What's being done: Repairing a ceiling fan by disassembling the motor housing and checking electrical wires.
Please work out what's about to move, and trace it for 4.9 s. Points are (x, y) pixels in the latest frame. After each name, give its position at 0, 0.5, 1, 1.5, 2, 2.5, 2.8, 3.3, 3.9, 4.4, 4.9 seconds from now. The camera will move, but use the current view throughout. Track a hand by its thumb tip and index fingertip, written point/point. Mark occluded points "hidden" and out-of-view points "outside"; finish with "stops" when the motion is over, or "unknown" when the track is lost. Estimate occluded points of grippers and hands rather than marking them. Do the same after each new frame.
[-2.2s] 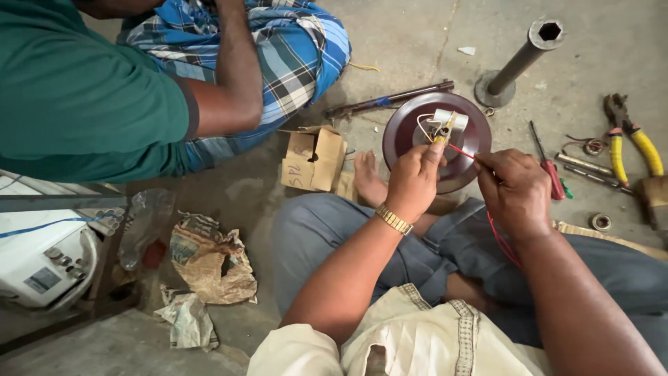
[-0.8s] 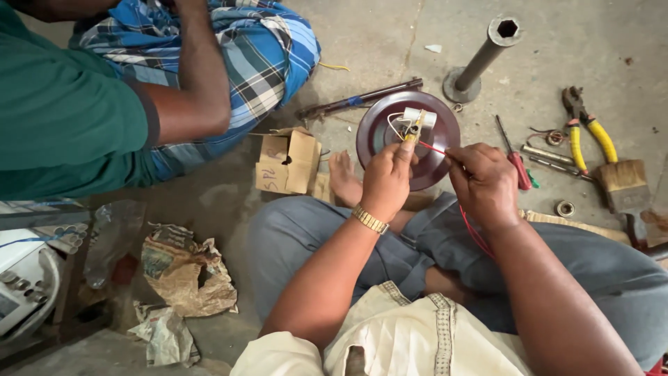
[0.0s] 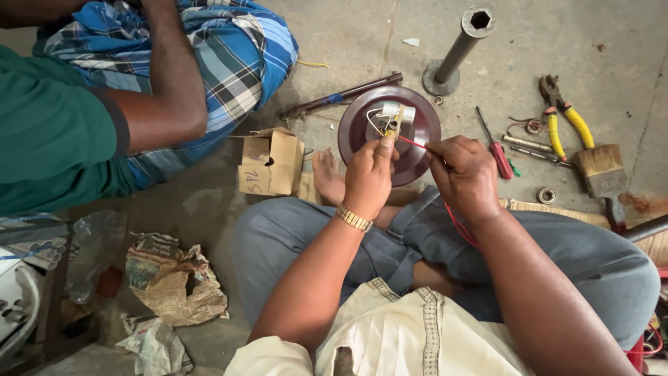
maroon ceiling fan motor housing: (389, 136) (389, 136) (389, 137) (389, 138) (387, 138) (389, 138) (391, 139) (400, 135) (401, 134) (403, 137) (411, 132)
red test lead wire: (414, 144) (413, 144) (414, 145) (414, 146) (413, 146) (414, 146) (413, 146) (397, 144) (403, 143) (455, 125) outside
right hand: (430, 156)/(430, 146) (428, 155)/(428, 147) (430, 156)/(428, 148) (429, 157)/(429, 147) (429, 157)/(428, 147) (430, 157)/(429, 148) (432, 158)/(430, 149) (436, 162)/(440, 147) (436, 162)/(440, 148) (493, 144)/(496, 135) outside

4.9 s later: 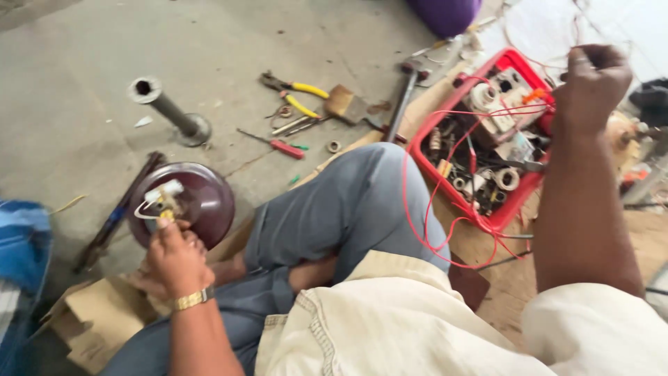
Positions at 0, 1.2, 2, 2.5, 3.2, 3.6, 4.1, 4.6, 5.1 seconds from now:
maroon ceiling fan motor housing: (183, 207) (191, 225) (185, 217) (191, 206) (207, 199) (211, 198) (216, 199) (216, 201) (210, 214)
yellow tester screwdriver: (167, 216) (176, 232) (160, 232) (166, 223) (191, 230) (149, 265) (165, 253) stops
red test lead wire: (543, 94) (465, 150) stops
fan downrod with blue tape: (118, 212) (118, 212) (118, 212) (118, 212) (118, 212) (118, 212) (111, 217) (107, 216) (146, 238)
left hand: (161, 219)/(185, 225) (182, 223)/(204, 225) (175, 226)/(198, 233) (183, 222)/(204, 229) (212, 233)/(222, 240) (138, 267)/(140, 259) (95, 238)/(97, 232) (96, 235)/(99, 232) (123, 275)/(97, 261)
right hand: (574, 49)/(578, 48) (448, 59)/(433, 71) (206, 150)/(201, 184) (222, 152)/(222, 173) (221, 151)/(225, 173) (220, 153)/(231, 168) (226, 154)/(237, 170) (221, 154)/(238, 158) (185, 197)/(176, 168)

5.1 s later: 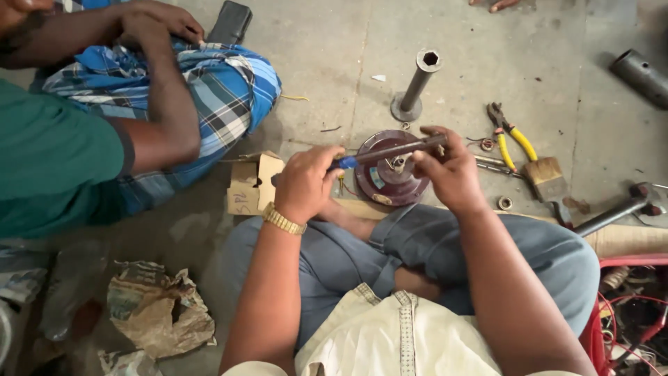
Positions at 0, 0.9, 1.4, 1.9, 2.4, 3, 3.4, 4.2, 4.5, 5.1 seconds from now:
fan downrod with blue tape: (360, 159) (412, 215) (430, 203) (444, 202) (431, 211) (405, 216) (399, 243) (398, 242) (397, 239) (388, 243)
small metal bolt: hidden (425, 218) (429, 220) hidden hidden hidden hidden (430, 192) (421, 185) (409, 181)
left hand: (342, 171)/(341, 149) (409, 241)/(398, 196) (420, 231)/(400, 184) (423, 240)/(409, 191) (425, 239)/(421, 195) (419, 219)/(412, 183) (418, 216)/(413, 177) (420, 212)/(415, 178) (406, 187)/(406, 179) (376, 183)/(378, 183)
right hand: (416, 155)/(424, 130) (435, 226)/(442, 219) (437, 213)/(443, 196) (474, 193)/(461, 198) (462, 203)/(457, 188) (434, 197)/(431, 189) (448, 183)/(431, 192) (436, 187)/(433, 191) (426, 190)/(421, 185) (406, 197)/(408, 168)

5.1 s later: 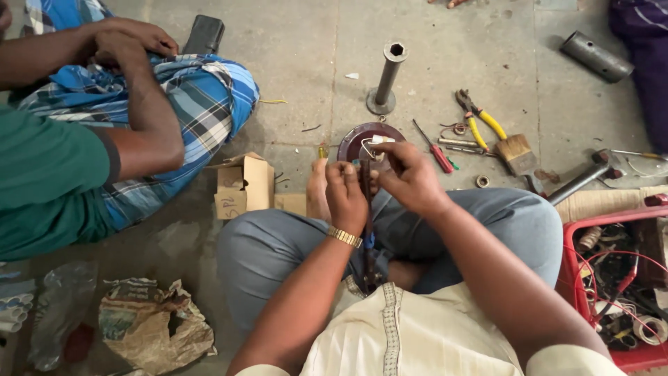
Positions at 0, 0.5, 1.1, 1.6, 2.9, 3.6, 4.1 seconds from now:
fan downrod with blue tape: (368, 222) (381, 220) (385, 209) (400, 192) (350, 158) stops
small metal bolt: (379, 158) hidden hidden (436, 105) stops
left hand: (350, 166)/(352, 166) (376, 178)/(372, 164) (396, 212)/(390, 198) (407, 198)/(409, 175) (355, 152)/(353, 156) (361, 155)/(356, 161) (364, 159)/(359, 161)
right hand: (378, 174)/(377, 147) (374, 166)/(375, 157) (430, 109)/(429, 106) (417, 139)/(408, 124) (406, 201)/(393, 196) (406, 194)/(393, 193) (405, 194)/(391, 194)

